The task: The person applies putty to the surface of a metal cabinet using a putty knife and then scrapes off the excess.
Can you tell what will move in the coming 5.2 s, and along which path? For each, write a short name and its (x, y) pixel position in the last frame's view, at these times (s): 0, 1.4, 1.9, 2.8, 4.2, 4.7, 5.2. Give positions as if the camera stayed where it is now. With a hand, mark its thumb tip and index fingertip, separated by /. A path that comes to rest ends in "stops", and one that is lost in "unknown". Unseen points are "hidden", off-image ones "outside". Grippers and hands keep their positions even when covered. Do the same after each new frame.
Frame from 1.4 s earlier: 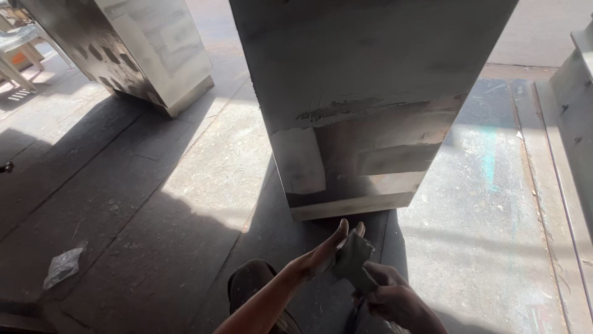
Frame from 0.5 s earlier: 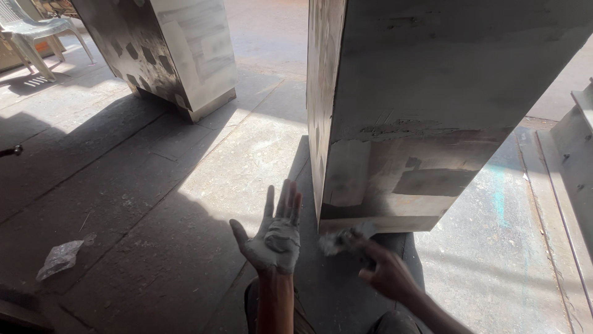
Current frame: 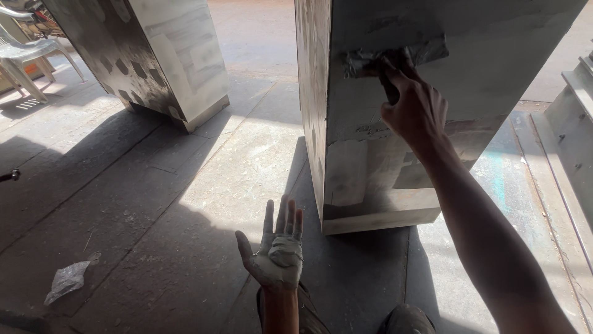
wide putty knife: (396, 61) (349, 23) (348, 258) (350, 247) (225, 189) (289, 308) (344, 274)
left hand: (233, 234)/(272, 202) (234, 245)/(269, 211) (284, 229)/(285, 211) (332, 222)/(334, 193) (165, 264)/(185, 238) (240, 232)/(250, 220) (254, 232)/(291, 201)
right hand: (395, 103)/(385, 54) (320, 50)/(316, 29) (367, 288)/(351, 256) (360, 284)/(348, 247) (247, 217)/(240, 202) (326, 325)/(288, 286) (364, 312)/(345, 264)

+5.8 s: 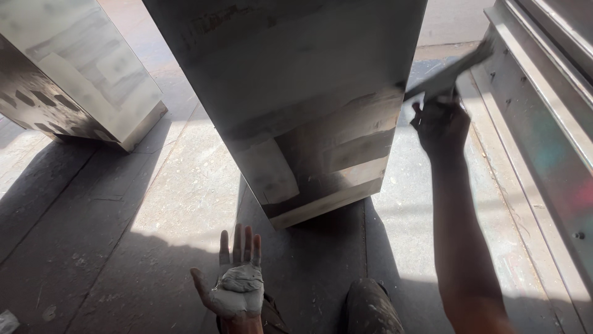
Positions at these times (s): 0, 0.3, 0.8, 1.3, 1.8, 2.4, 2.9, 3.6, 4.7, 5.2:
wide putty knife: (445, 80) (357, 191) (403, 162) (405, 68) (158, 305) outside outside outside outside outside
left hand: (191, 269)/(227, 233) (231, 238)/(267, 206) (104, 276)/(158, 216) (131, 290)/(185, 255) outside outside outside outside outside outside
right hand: (447, 96)/(439, 80) (381, 217)/(361, 216) (403, 193)/(403, 156) (414, 110)/(413, 88) (236, 314)/(207, 311) outside outside outside outside outside

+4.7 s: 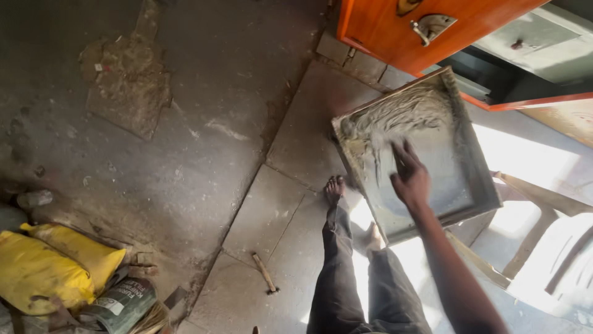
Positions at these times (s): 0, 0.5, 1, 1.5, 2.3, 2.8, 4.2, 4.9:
wide putty knife: (397, 148) (372, 173) (362, 172) (378, 151) (410, 213) (373, 133) outside outside
left hand: (254, 297)/(255, 301) (279, 275)/(280, 278) (287, 278)/(290, 280) (304, 288)/(306, 283) (387, 213)/(359, 153) (211, 290)/(274, 203) outside outside
right hand: (396, 181)/(393, 150) (377, 193)/(366, 175) (375, 183)/(372, 167) (385, 172)/(385, 149) (420, 271)/(401, 229) (381, 168)/(368, 144) (117, 313)/outside outside

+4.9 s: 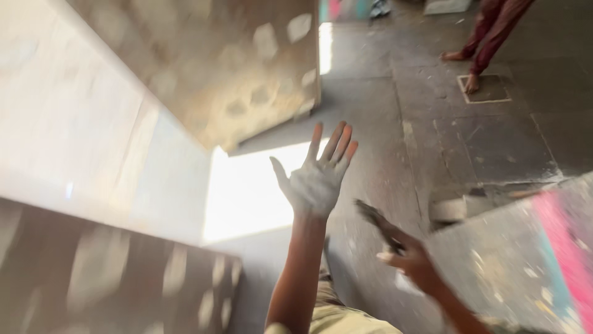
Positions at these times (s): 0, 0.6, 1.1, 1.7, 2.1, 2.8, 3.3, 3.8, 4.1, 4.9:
wide putty knife: (378, 223) (416, 85) outside outside outside (367, 10) outside outside outside outside
left hand: (268, 159)/(322, 129) (268, 21)/outside outside outside outside (353, 34)/(339, 51) (383, 46)/(365, 54) (382, 69)/(367, 70) (378, 46)/(362, 50) (375, 22)/(362, 45)
right hand: (389, 264)/(378, 226) (433, 104)/(422, 87) outside outside outside outside/(362, 8) outside outside outside outside

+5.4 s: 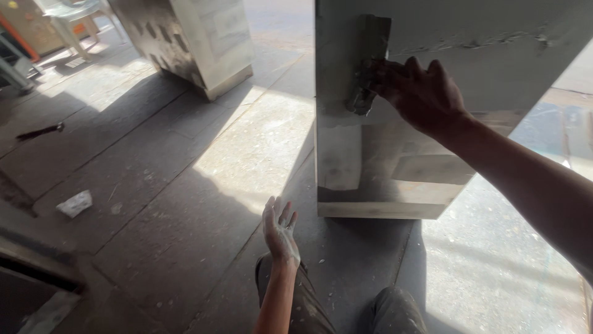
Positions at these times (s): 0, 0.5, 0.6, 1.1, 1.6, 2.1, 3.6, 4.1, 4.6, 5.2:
wide putty knife: (371, 67) (577, 90) (537, 138) (404, 237) (366, 256) (350, 109) (354, 231) (346, 18) (491, 8) (451, 221)
left hand: (268, 207)/(271, 198) (308, 203)/(307, 197) (335, 196)/(331, 185) (394, 224)/(372, 169) (354, 207)/(374, 215) (256, 217)/(282, 209) (327, 208)/(326, 163) (247, 202)/(284, 169) (280, 193)/(312, 167) (432, 203)/(423, 187)
right hand: (396, 91)/(373, 84) (591, 115)/(561, 108) (545, 170)/(544, 137) (412, 289)/(392, 242) (383, 293)/(367, 260) (370, 135)/(346, 124) (367, 269)/(354, 227) (390, 63)/(346, 32) (532, 48)/(500, 14) (473, 265)/(451, 233)

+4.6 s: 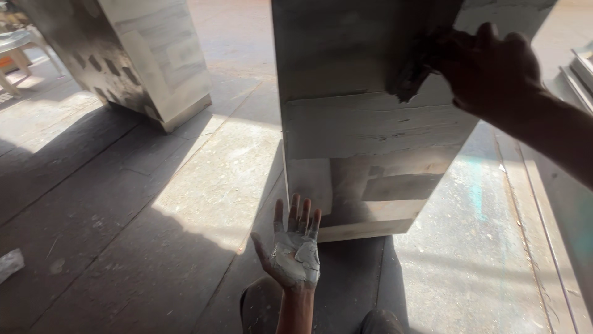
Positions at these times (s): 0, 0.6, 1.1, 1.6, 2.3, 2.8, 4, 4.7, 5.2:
wide putty knife: (426, 51) (417, 239) (384, 242) (362, 275) (445, 197) (403, 160) (287, 275) (328, 102) (518, 127)
left hand: (251, 234)/(281, 201) (400, 228)/(388, 210) (357, 232)/(345, 190) (302, 220)/(314, 211) (283, 214)/(294, 224) (210, 276)/(238, 274) (225, 283)/(225, 227) (232, 248)/(257, 211) (272, 236)/(289, 210)
right hand: (463, 84)/(434, 56) (442, 280)/(418, 251) (402, 297)/(387, 244) (381, 317)/(370, 272) (461, 224)/(446, 200) (372, 178)/(407, 162) (305, 311)/(289, 262) (355, 133)/(337, 119) (553, 150)/(511, 135)

